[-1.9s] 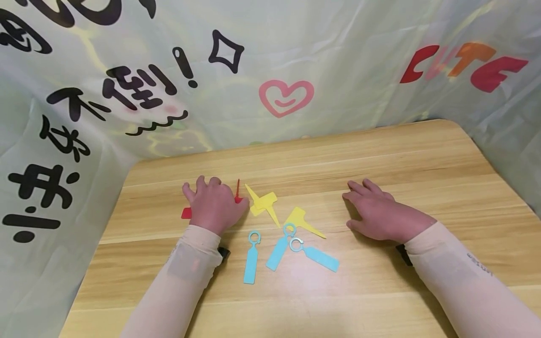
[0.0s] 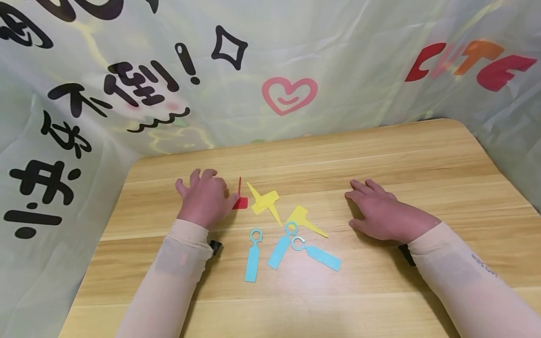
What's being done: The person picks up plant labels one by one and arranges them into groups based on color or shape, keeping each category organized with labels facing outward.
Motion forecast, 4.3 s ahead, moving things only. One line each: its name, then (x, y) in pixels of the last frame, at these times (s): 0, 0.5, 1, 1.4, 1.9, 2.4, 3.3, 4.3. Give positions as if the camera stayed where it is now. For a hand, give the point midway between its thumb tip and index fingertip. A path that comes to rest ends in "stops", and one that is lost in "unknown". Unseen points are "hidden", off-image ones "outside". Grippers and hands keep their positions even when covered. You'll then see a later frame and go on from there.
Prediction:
right hand: (354, 210) (354, 210) (353, 212) (349, 214) (341, 221) (335, 233) (332, 241) (332, 239)

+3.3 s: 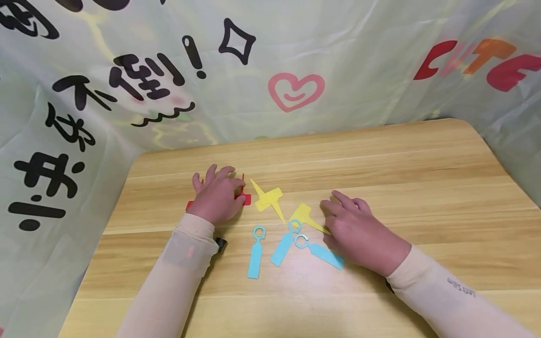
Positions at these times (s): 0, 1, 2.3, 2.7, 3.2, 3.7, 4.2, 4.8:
yellow T-shaped plant label: (305, 218) (304, 217) (325, 191) (336, 184) (350, 181) (357, 183) stops
right hand: (337, 240) (338, 238) (352, 212) (365, 213) (376, 207) (384, 209) (382, 211) (380, 213)

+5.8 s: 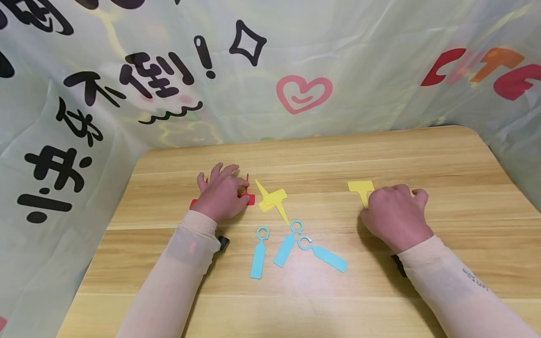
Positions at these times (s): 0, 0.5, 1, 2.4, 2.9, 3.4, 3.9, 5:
right hand: (383, 217) (380, 216) (373, 215) (357, 218) (348, 218) (339, 216) (333, 216) (318, 217)

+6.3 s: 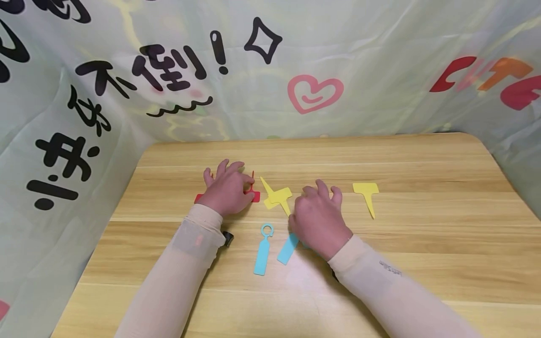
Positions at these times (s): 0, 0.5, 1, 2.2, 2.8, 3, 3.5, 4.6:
yellow T-shaped plant label: (281, 197) (281, 197) (281, 197) (279, 198) (281, 196) (285, 194) (295, 192) (318, 188)
right hand: (306, 222) (297, 222) (296, 220) (295, 216) (299, 216) (301, 215) (314, 214) (336, 209)

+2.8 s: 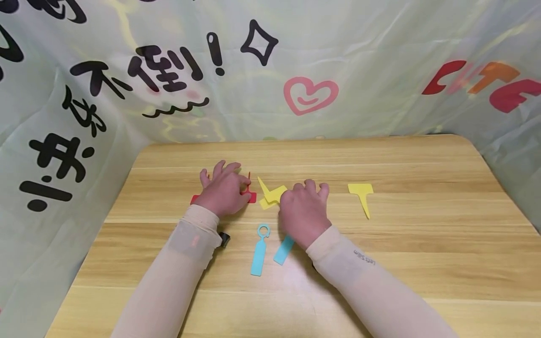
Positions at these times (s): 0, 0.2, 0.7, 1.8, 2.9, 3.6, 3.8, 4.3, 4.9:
yellow T-shaped plant label: (277, 196) (281, 195) (291, 192) (313, 189) (333, 187) (345, 185) (350, 185) (356, 186) (368, 184)
right hand: (295, 216) (297, 215) (310, 214) (332, 210) (349, 208) (363, 207) (366, 207) (373, 206) (386, 206)

